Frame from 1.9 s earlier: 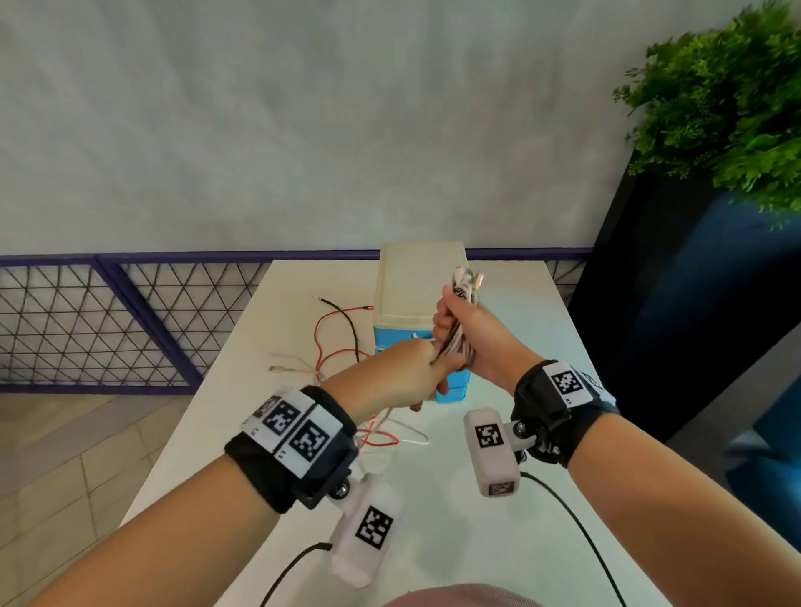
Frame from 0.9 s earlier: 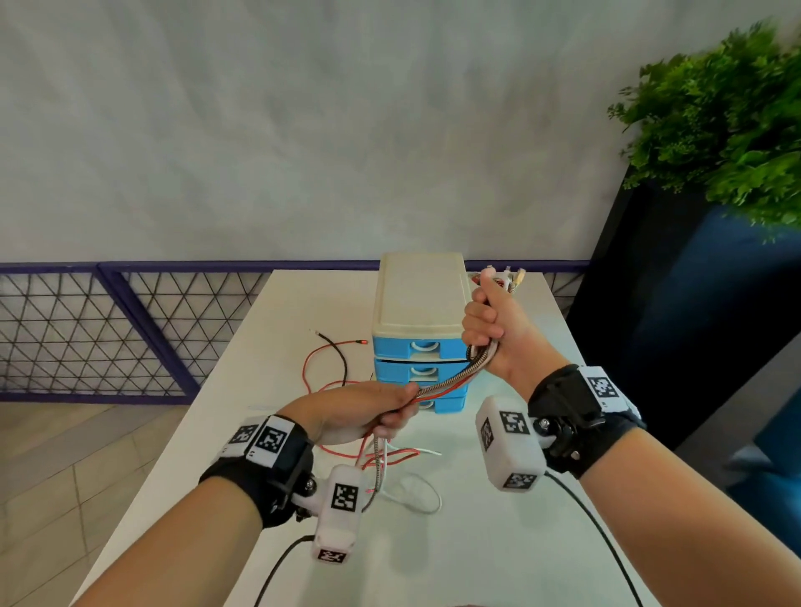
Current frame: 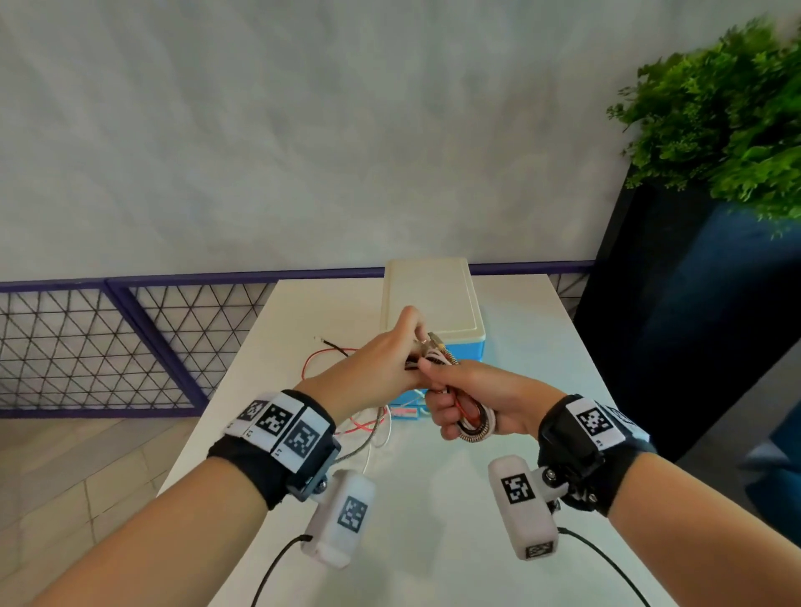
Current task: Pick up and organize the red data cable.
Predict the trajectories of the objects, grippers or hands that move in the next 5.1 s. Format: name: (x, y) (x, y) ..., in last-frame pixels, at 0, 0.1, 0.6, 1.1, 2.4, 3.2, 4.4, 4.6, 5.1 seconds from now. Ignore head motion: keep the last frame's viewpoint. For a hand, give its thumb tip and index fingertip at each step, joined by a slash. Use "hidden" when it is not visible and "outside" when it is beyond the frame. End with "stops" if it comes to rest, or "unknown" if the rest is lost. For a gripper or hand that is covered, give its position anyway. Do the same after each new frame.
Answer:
bundle of red, white and black data cables: (453, 390) (457, 388) (480, 364) (458, 363) (480, 334) (508, 311) (526, 313) (533, 312) (521, 307)
left hand: (440, 374)/(424, 345) (438, 375)/(416, 344) (417, 382)/(395, 404) (421, 348)/(418, 378) (401, 385)/(410, 401) (380, 427)/(377, 438) (338, 402)/(334, 417) (328, 413)/(333, 422) (324, 429)/(331, 434)
right hand: (416, 361)/(437, 387) (417, 361)/(440, 383) (451, 355)/(457, 371) (435, 321)/(432, 355) (476, 282)/(481, 293) (512, 256)/(521, 270) (541, 258)/(543, 272) (552, 258)/(552, 270) (535, 253)/(536, 267)

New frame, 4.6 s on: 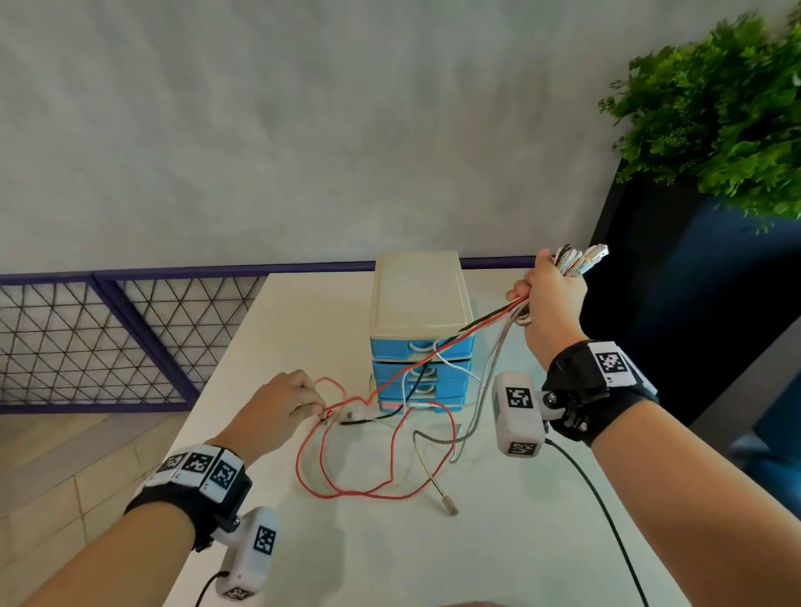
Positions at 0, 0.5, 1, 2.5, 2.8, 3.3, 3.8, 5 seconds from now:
bundle of red, white and black data cables: (522, 307) (510, 301) (451, 309) (437, 387) (441, 401) (466, 369) (450, 378) (462, 362)
left hand: (318, 407)/(323, 417) (315, 424)/(321, 428) (454, 358)/(444, 360) (391, 369)/(395, 384) (404, 383)/(395, 396) (392, 398)/(374, 415) (403, 370)/(400, 394) (390, 353)/(397, 385)
right hand: (541, 253)/(540, 264) (524, 248)/(525, 261) (440, 260)/(440, 279) (402, 361)/(396, 378) (401, 391)/(392, 400) (434, 370)/(427, 367) (421, 348)/(425, 373) (437, 342)/(440, 355)

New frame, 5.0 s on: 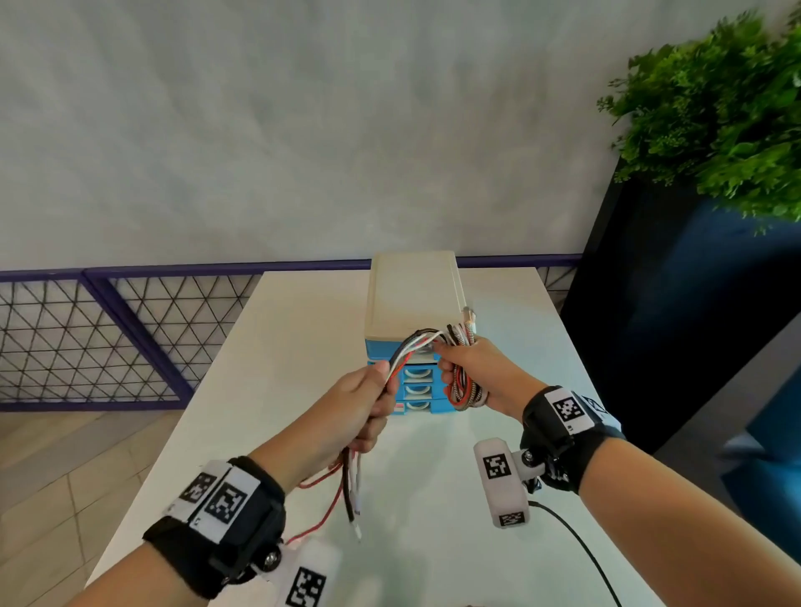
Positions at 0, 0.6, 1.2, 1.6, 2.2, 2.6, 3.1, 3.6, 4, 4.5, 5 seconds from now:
bundle of red, white and black data cables: (458, 365) (433, 360) (428, 351) (440, 348) (462, 340) (481, 339) (504, 345) (463, 346) (486, 337) (472, 342) (490, 325)
left hand: (385, 357)/(392, 389) (419, 361)/(422, 389) (432, 380)/(422, 391) (422, 374)/(413, 410) (382, 353)/(396, 367) (326, 312)/(341, 327) (269, 359)/(282, 363) (418, 387)/(413, 376) (339, 404)/(339, 404) (385, 374)/(382, 384) (350, 399)/(356, 394)
right hand: (433, 344)/(436, 357) (418, 329)/(402, 345) (395, 354)/(399, 365) (427, 321)/(427, 331) (449, 306)/(450, 310) (469, 307)/(469, 315) (493, 322)/(492, 329) (448, 318)/(450, 325) (473, 309)/(473, 315) (460, 317)/(461, 323) (471, 293)/(475, 298)

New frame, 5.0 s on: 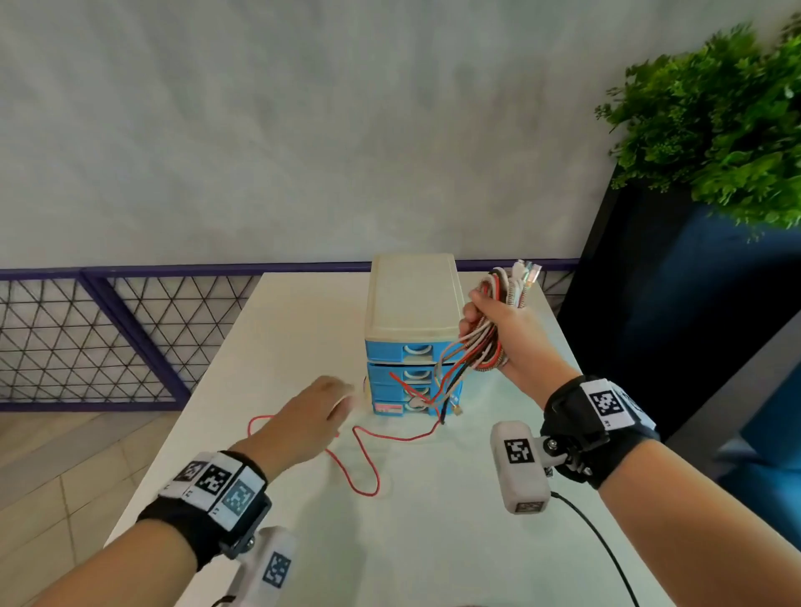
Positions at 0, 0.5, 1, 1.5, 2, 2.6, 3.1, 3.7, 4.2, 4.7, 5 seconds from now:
bundle of red, white and black data cables: (489, 327) (461, 325) (485, 325) (492, 329) (451, 380) (436, 391) (457, 401) (487, 359) (504, 340) (492, 335) (450, 372)
left hand: (350, 399)/(356, 394) (445, 362)/(436, 386) (417, 396)/(416, 432) (393, 370)/(399, 416) (416, 375)/(398, 375) (414, 378)/(403, 370) (389, 401)/(388, 372) (322, 401)/(329, 402) (323, 382)/(322, 409) (294, 410)/(296, 410) (372, 334)/(394, 351)
right hand: (471, 295)/(475, 300) (452, 289)/(455, 296) (474, 292)/(478, 295) (472, 303)/(475, 304) (416, 357)/(418, 368) (395, 372)/(385, 382) (423, 403)/(422, 406) (459, 355)/(456, 359) (484, 327)/(481, 329) (471, 321)/(466, 324) (418, 368)/(416, 369)

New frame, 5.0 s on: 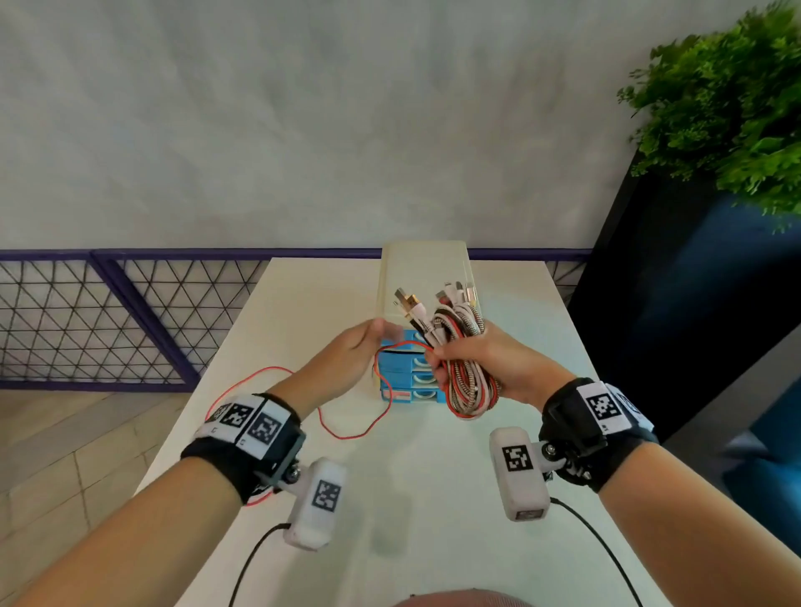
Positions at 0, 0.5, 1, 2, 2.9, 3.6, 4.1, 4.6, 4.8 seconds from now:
bundle of red, white and black data cables: (463, 359) (461, 352) (465, 345) (452, 373) (468, 354) (454, 362) (470, 359) (452, 363) (449, 364)
left hand: (384, 320)/(406, 337) (431, 338)/(440, 343) (453, 348)/(444, 372) (418, 346)/(424, 347) (420, 354)/(429, 360) (396, 368)/(414, 378) (383, 356)/(393, 358) (431, 368)/(433, 376) (436, 371)/(436, 378)
right hand: (431, 355)/(429, 356) (436, 309)/(432, 339) (442, 333)/(441, 336) (426, 362)/(420, 360) (449, 315)/(452, 330) (424, 334)/(435, 329) (449, 330)/(444, 338) (418, 325)/(422, 324) (409, 329)/(416, 326)

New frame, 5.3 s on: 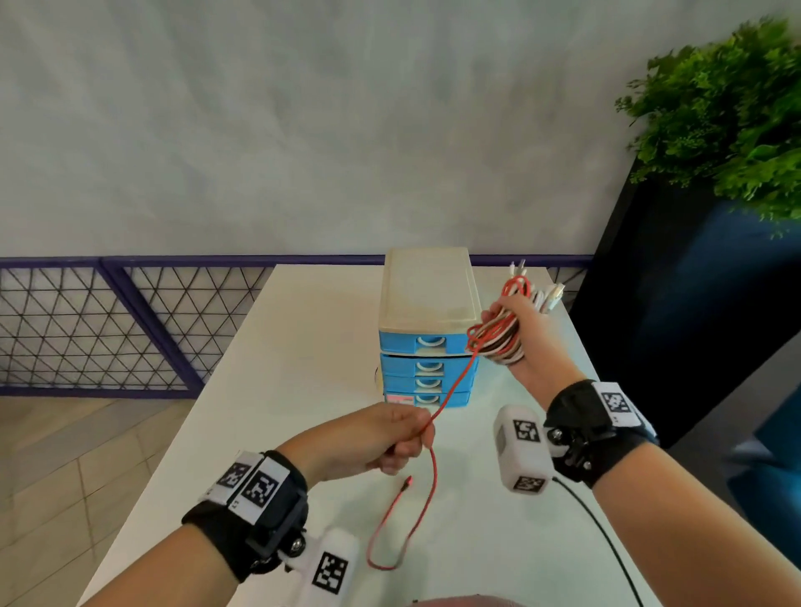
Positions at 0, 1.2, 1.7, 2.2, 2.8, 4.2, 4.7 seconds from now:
bundle of red, white and black data cables: (507, 324) (505, 371) (466, 364) (488, 339) (471, 376) (505, 349) (450, 387)
left hand: (430, 412)/(431, 443) (354, 375)/(358, 393) (430, 387)/(426, 390) (428, 369)/(436, 385) (420, 367)/(421, 372) (416, 407)/(416, 423) (428, 366)/(400, 341)
right hand: (495, 302)/(496, 307) (474, 361)/(476, 353) (443, 322)/(434, 333) (475, 325)/(480, 322) (449, 359)/(441, 359) (486, 330)/(483, 335) (423, 381)/(415, 375)

